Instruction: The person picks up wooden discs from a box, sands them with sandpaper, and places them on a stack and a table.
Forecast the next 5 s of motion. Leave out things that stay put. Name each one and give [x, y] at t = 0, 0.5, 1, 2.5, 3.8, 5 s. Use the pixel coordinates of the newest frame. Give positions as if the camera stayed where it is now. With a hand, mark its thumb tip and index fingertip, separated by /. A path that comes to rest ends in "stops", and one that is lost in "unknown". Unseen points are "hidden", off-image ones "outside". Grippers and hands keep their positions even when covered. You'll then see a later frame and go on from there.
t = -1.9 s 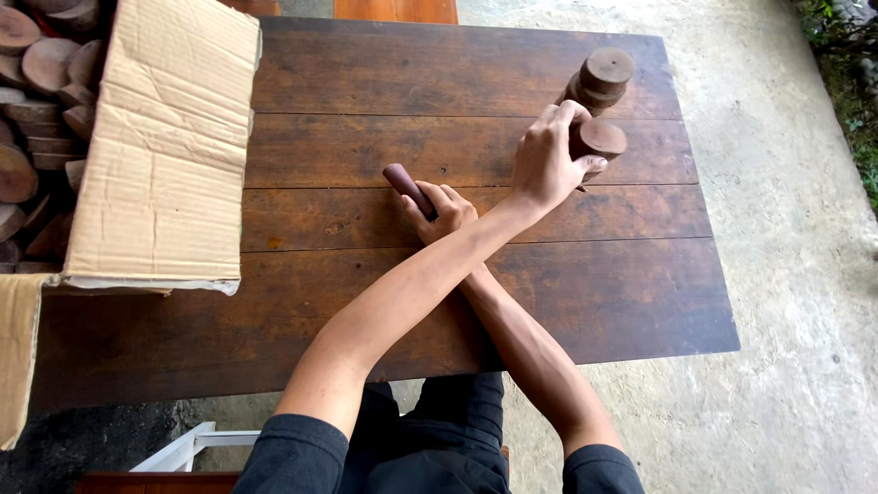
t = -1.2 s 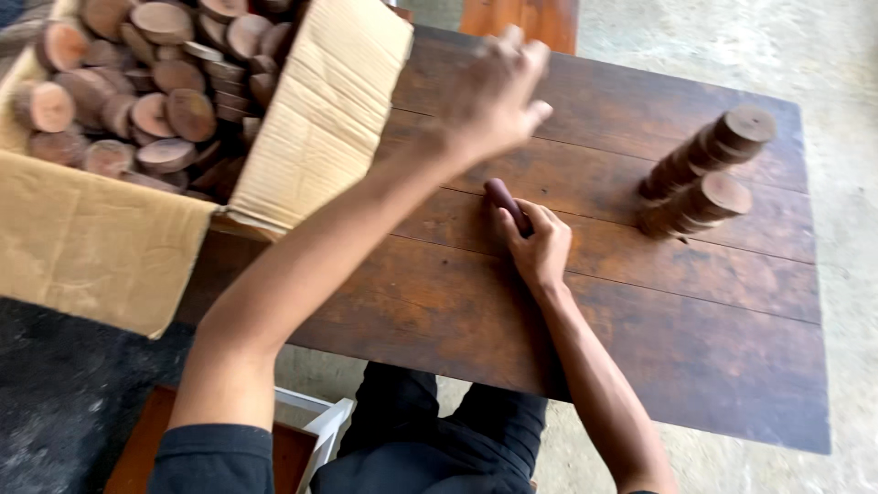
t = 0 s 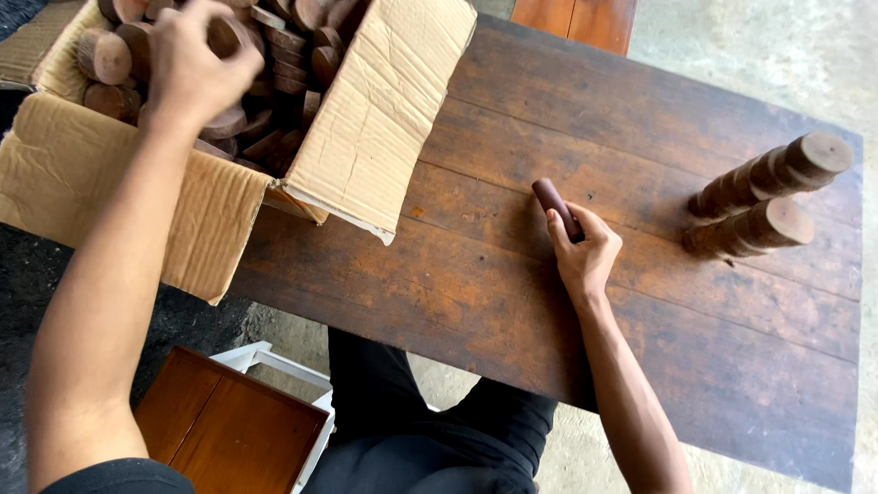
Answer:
rolled maroon sandpaper: [556, 209] [552, 211] [593, 207] [538, 220] [555, 213] [517, 227]
wooden disc with dark stain: [224, 38] [232, 76] [509, 207] [529, 211] stops
left hand: [263, 66]/[241, 29] [192, 31]/[262, 68] [501, 170]/[539, 186] [526, 193]/[535, 199] [518, 200]/[531, 200] [519, 193]/[538, 196]
right hand: [553, 215]/[560, 210] [549, 217]/[554, 210] [592, 210]/[598, 205] [533, 229]/[549, 222] [544, 220]/[562, 213] [512, 237]/[526, 223]

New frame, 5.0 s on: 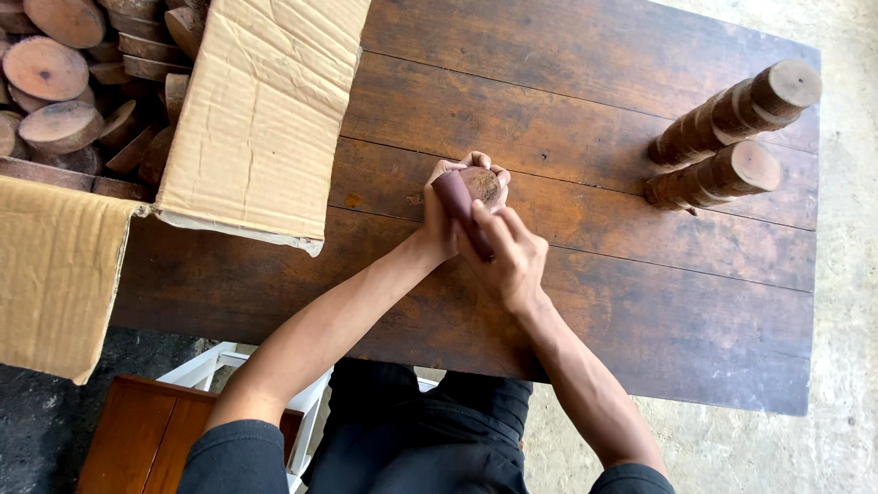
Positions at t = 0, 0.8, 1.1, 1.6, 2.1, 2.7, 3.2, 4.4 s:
rolled maroon sandpaper: [462, 213] [472, 207] [503, 196] [508, 193] [505, 200] [487, 210] [480, 211] [497, 193]
right hand: [459, 224]/[472, 208] [473, 218]/[485, 204] [492, 204]/[509, 194] [500, 201]/[516, 191] [497, 206]/[513, 197] [484, 221]/[497, 207] [479, 222]/[493, 208] [486, 207]/[502, 192]

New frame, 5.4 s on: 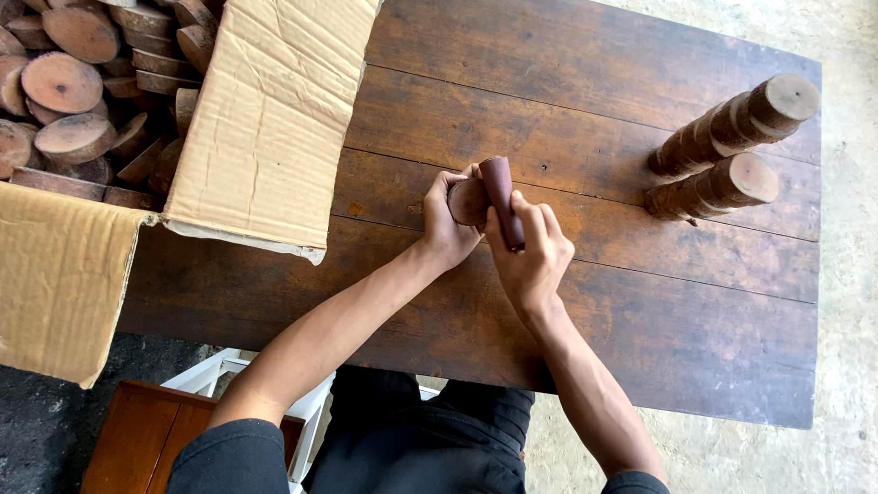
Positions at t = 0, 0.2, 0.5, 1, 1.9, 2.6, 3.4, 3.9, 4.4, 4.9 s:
rolled maroon sandpaper: [502, 202] [458, 222] [494, 204] [493, 205] [497, 200] [460, 222] [498, 200] stops
right hand: [494, 208]/[511, 197] [457, 233]/[471, 215] [487, 212]/[503, 198] [483, 213]/[501, 199] [488, 207]/[504, 195] [460, 232]/[474, 212] [490, 209]/[509, 194] stops

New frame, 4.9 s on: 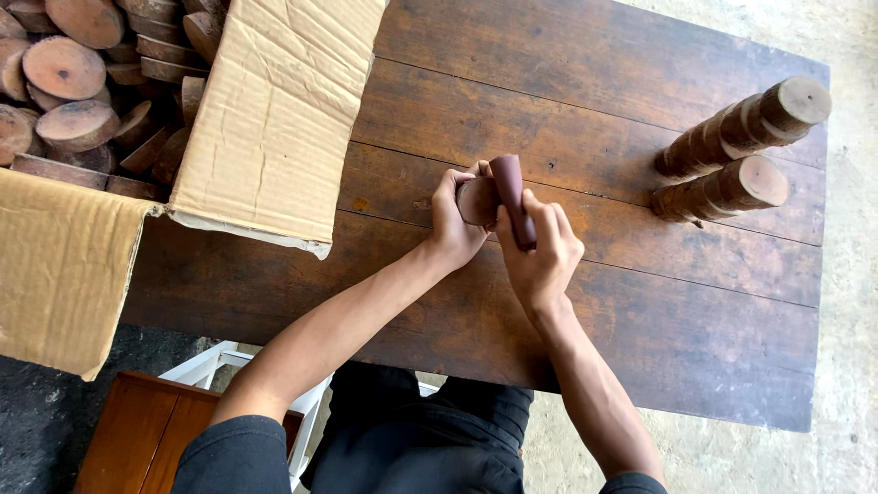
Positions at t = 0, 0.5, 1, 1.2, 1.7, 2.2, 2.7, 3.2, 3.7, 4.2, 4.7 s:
rolled maroon sandpaper: [513, 199] [508, 206] [509, 206] [469, 226] [469, 225] [470, 228] [471, 228] [469, 229] [469, 227] [471, 223] [539, 191]
wooden disc with dark stain: [479, 200] [478, 200] [477, 199] [484, 196] [484, 195] [483, 195] [482, 194] [481, 195] [484, 196] [484, 195] [487, 184]
right hand: [505, 208]/[522, 194] [501, 213]/[517, 200] [499, 212]/[516, 204] [467, 237]/[482, 220] [465, 237]/[479, 220] [471, 238]/[483, 225] [467, 238]/[482, 221] [466, 239]/[480, 223] [468, 237]/[483, 221] [471, 233]/[484, 221] [528, 196]/[550, 184]

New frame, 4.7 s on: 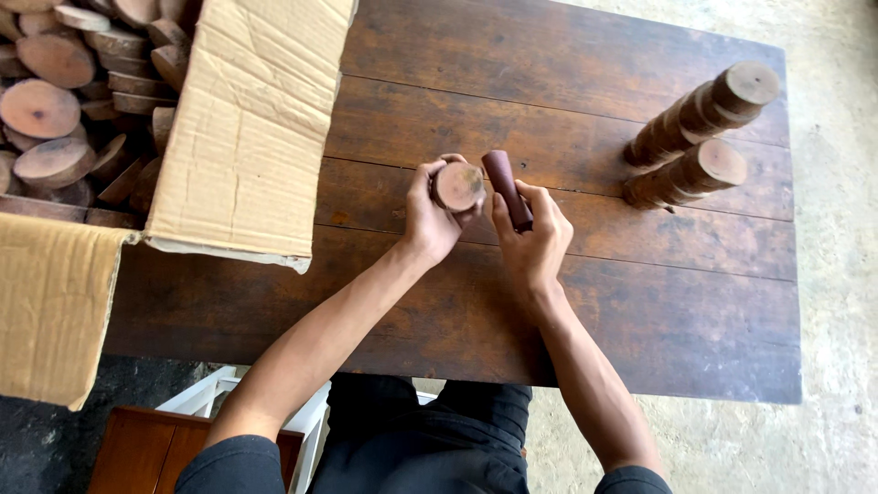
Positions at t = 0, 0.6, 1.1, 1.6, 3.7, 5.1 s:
rolled maroon sandpaper: [506, 189] [495, 157] [507, 186] [500, 187] [469, 217] [498, 207]
wooden disc with dark stain: [458, 187] [594, 192] [799, 163] [773, 163] hidden [733, 155]
light brown wooden disc: hidden hidden hidden hidden outside [471, 206]
left hand: [442, 168]/[459, 169] [584, 214]/[570, 150] [798, 186]/[766, 152] [756, 188]/[741, 151] outside [469, 178]/[475, 197]
right hand: [497, 195]/[516, 182] [504, 194]/[517, 198] [504, 197]/[513, 186] [495, 200]/[503, 189] [467, 223]/[476, 213] [493, 214]/[511, 200]

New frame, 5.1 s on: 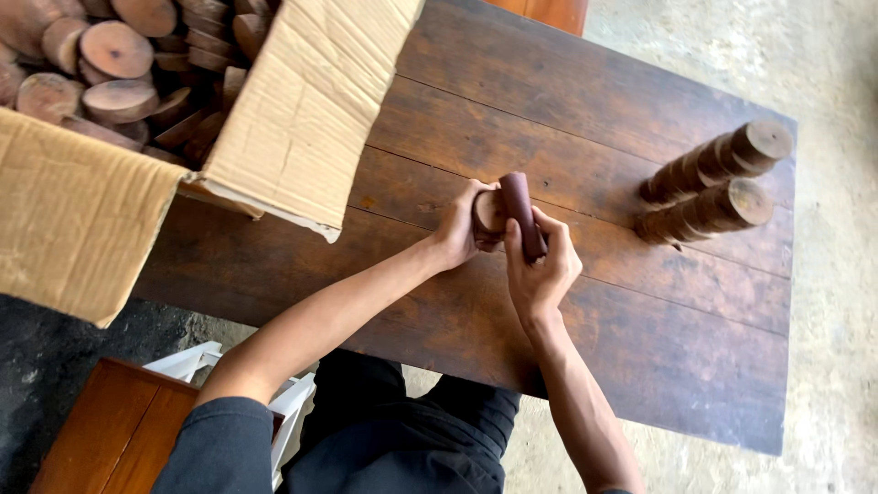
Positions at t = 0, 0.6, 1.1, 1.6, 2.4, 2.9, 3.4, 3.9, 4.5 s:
rolled maroon sandpaper: [521, 214] [517, 215] [507, 216] [497, 220] [499, 217] [483, 223] [473, 225] [488, 216] [504, 212]
left hand: [494, 186]/[497, 205] [484, 187]/[492, 200] [484, 191]/[492, 202] [481, 186]/[491, 201] [482, 187]/[484, 202] [481, 181]/[491, 194] [482, 180]/[487, 201] [478, 181]/[475, 204] [481, 191]/[487, 203]
right hand: [516, 220]/[534, 209] [506, 221]/[524, 214] [501, 223]/[516, 216] [492, 228]/[509, 221] [490, 223]/[508, 216] [482, 232]/[498, 217] [478, 234]/[491, 217] [485, 228]/[500, 211] [496, 222]/[514, 204]

